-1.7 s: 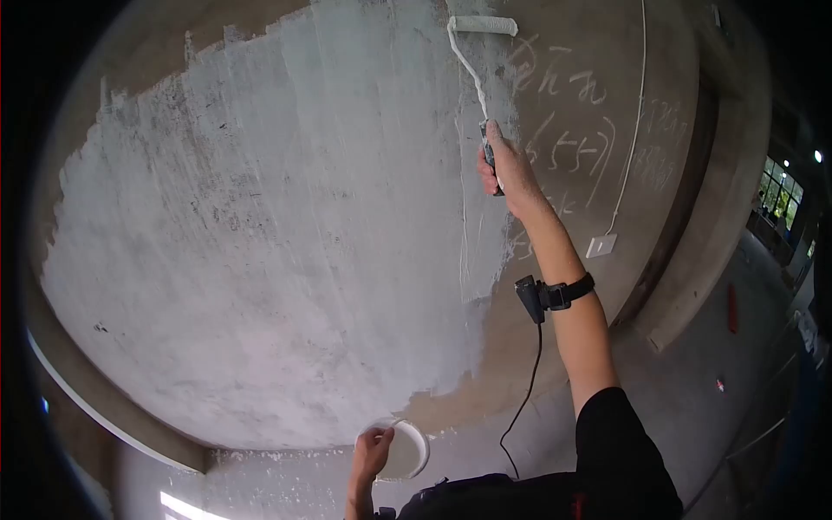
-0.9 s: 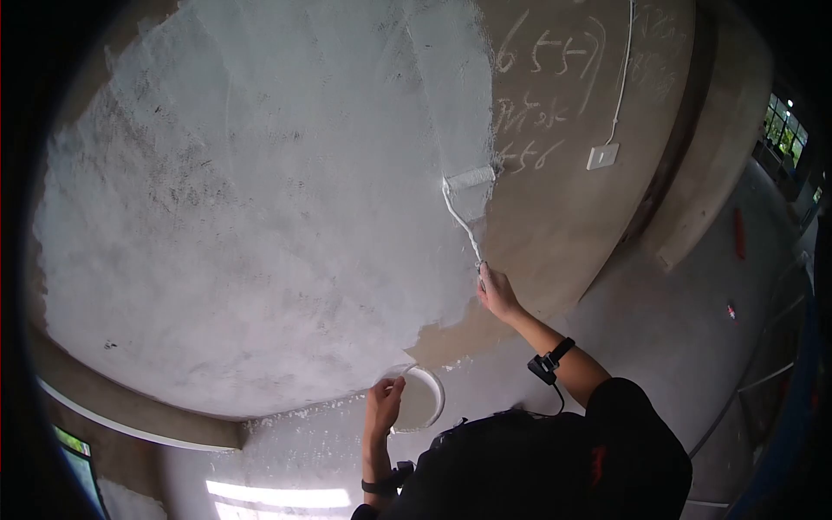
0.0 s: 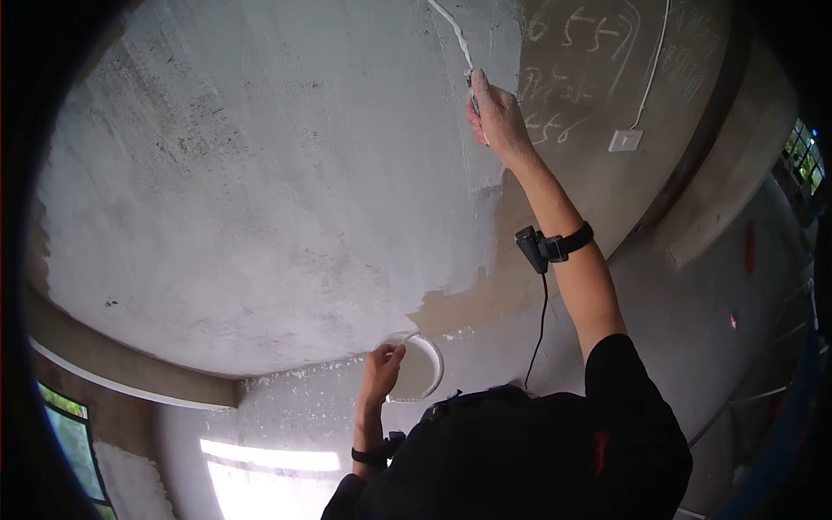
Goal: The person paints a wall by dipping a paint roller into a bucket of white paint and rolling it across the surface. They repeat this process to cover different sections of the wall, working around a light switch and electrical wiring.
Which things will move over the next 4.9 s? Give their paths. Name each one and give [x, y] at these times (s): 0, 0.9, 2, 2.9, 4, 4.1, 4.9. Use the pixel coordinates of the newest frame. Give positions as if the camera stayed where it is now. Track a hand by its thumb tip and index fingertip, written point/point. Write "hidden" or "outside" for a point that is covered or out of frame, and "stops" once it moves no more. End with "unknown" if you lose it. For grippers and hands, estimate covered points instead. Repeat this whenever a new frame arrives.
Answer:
white paint roller with dark handle: [460, 36] [480, 234] [490, 203] [492, 158] [482, 200] [480, 203] [472, 245]
white paint bucket: [410, 367] [412, 362] [410, 360] [417, 357] [435, 354] stops
left hand: [402, 347]/[401, 354] [405, 346]/[404, 353] [403, 345]/[402, 351] [413, 340]/[411, 347] [425, 336]/[425, 343] stops
right hand: [478, 72]/[474, 108] [494, 269]/[493, 290] [507, 241]/[502, 266] [510, 200]/[502, 225] [499, 245]/[495, 268] [497, 247]/[492, 269] [487, 281]/[484, 301]

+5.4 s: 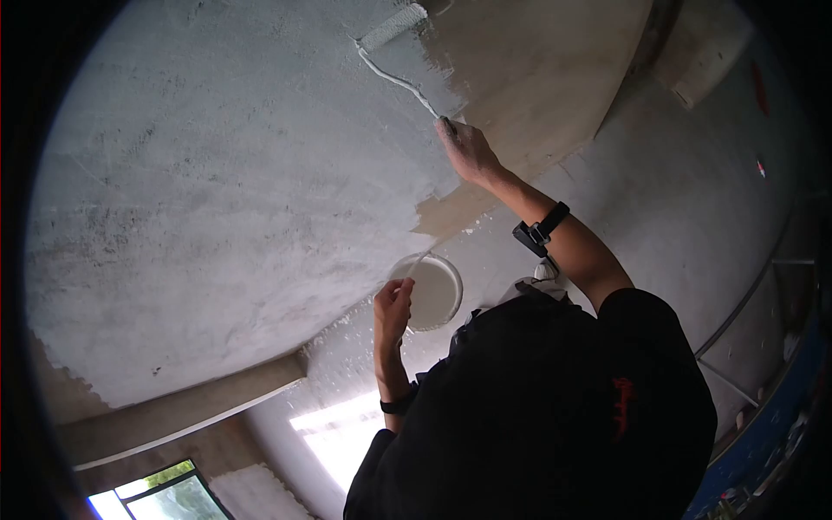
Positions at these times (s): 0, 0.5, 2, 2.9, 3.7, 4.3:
white paint roller with dark handle: [399, 82] [471, 154] [460, 153] outside hidden [427, 66]
white paint bucket: [425, 291] [426, 290] [407, 304] [387, 318] stops
left hand: [410, 280]/[413, 284] [409, 281]/[413, 286] [394, 290]/[399, 295] [370, 301]/[377, 304] stops
right hand: [442, 123]/[448, 142] [496, 179]/[504, 197] [487, 178]/[497, 196] outside unknown

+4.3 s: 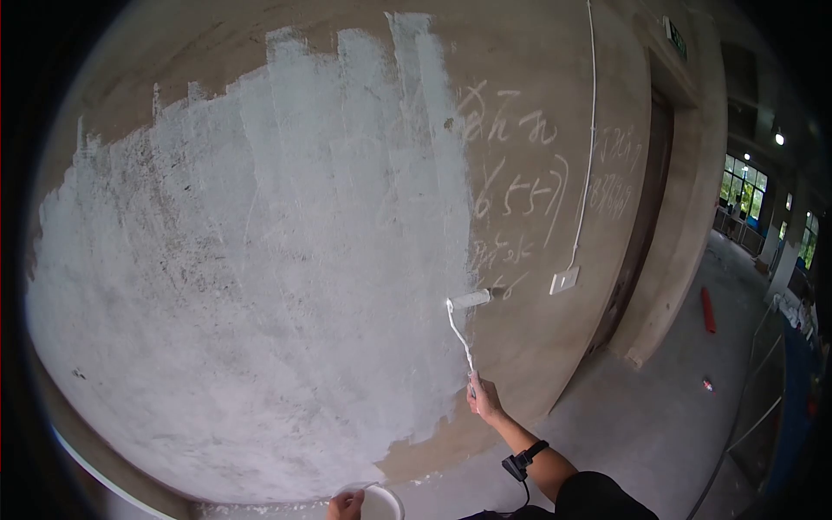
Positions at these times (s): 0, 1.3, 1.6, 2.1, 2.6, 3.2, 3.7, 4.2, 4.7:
white paint roller with dark handle: [463, 341] [460, 115] [457, 252] [444, 394] [451, 432] [436, 351] [413, 202] [383, 61] [391, 168]
white paint bucket: [370, 506] [368, 500] [379, 501] [381, 504] [379, 507] [362, 507] [357, 518] [343, 515] [354, 503]
left hand: [362, 492]/[358, 495] [359, 482]/[357, 488] [367, 480]/[367, 491] [373, 487]/[373, 495] [371, 489]/[368, 498] [362, 485]/[361, 494] [354, 494]/[357, 503] [335, 497]/[331, 502] [344, 489]/[341, 491]
right hand: [475, 369]/[473, 392] [474, 158]/[471, 195] [469, 299]/[469, 326] [457, 421]/[457, 437] [463, 447]/[468, 465] [451, 378]/[453, 397] [423, 238]/[421, 267] [396, 103]/[393, 141] [410, 221]/[411, 258]

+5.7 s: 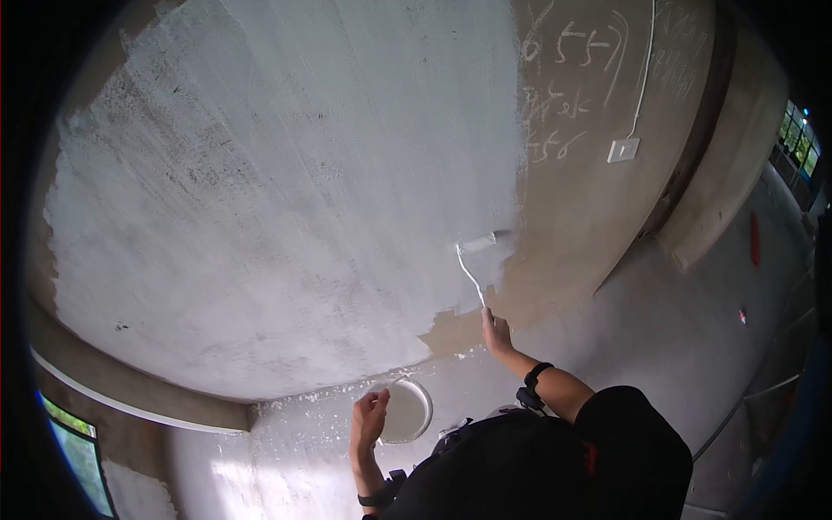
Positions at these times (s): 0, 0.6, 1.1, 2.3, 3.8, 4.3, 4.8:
white paint roller with dark handle: [472, 278] [500, 262] [518, 133] [511, 304] [526, 362] [527, 366] [528, 359]
white paint bucket: [400, 409] [400, 408] [406, 399] [427, 391] [515, 348] [514, 352] [505, 353]
left hand: [385, 391]/[387, 401] [387, 392]/[388, 402] [393, 382]/[394, 392] [412, 374]/[414, 385] [509, 337]/[507, 350] [507, 342]/[505, 355] [497, 340]/[497, 352]
right hand: [485, 308]/[486, 331] [510, 295]/[506, 317] [532, 179]/[530, 212] [524, 317]/[528, 339] [542, 367]/[544, 366] [543, 368]/[544, 367] [559, 363]/[555, 358]

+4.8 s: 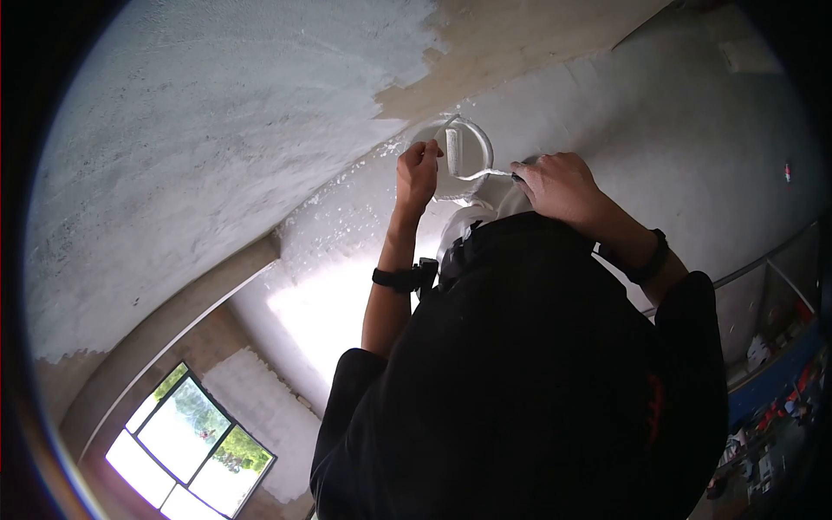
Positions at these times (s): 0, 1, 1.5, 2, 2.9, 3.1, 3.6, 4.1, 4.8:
white paint roller with dark handle: [477, 174] [445, 85] outside [451, 46] outside hidden hidden hidden hidden
white paint bucket: [450, 159] [423, 167] [394, 196] [357, 222] [354, 227] [346, 235] [333, 258] [332, 260] [330, 238]
left hand: [433, 142]/[439, 156] [394, 150]/[407, 161] [369, 183]/[382, 193] [339, 211]/[352, 217] [330, 217]/[344, 224] [319, 224]/[335, 230] [300, 244]/[315, 252] [299, 248]/[315, 256] [307, 241]/[319, 236]
right hand: [527, 185]/[523, 172] [521, 121]/[517, 99] [455, 59]/[465, 50] [476, 90]/[492, 96] [456, 13]/[484, 19] outside unknown

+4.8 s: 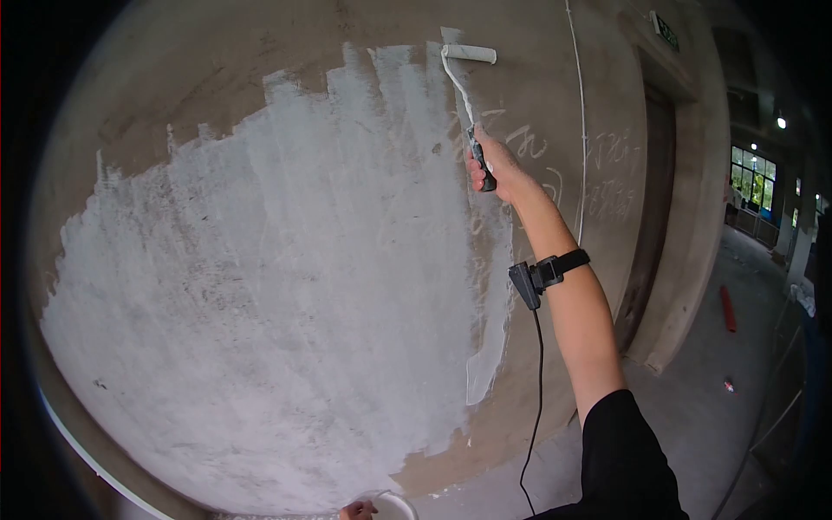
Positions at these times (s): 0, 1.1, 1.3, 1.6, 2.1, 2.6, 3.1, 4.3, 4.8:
white paint roller with dark handle: [462, 90] [484, 331] [483, 366] [481, 407] [468, 434] [466, 392] [471, 283] [425, 79] [446, 140]
white paint bucket: [386, 510] [399, 519] [397, 519] [401, 518] [405, 515] [405, 511] [404, 516] [374, 517] outside
left hand: [368, 504]/[374, 507] [384, 503]/[388, 515] [382, 504]/[387, 517] [385, 503]/[389, 515] [387, 501]/[391, 514] [390, 499]/[393, 512] [389, 501]/[392, 513] [358, 510]/[364, 514] [361, 511]/outside
right hand: [478, 126]/[472, 155] [501, 362]/[498, 384] [500, 394]/[498, 416] [497, 429]/[498, 448] [480, 452]/[483, 469] [481, 420]/[480, 438] [492, 320]/[490, 342] [444, 108]/[441, 142] [470, 179]/[468, 211]

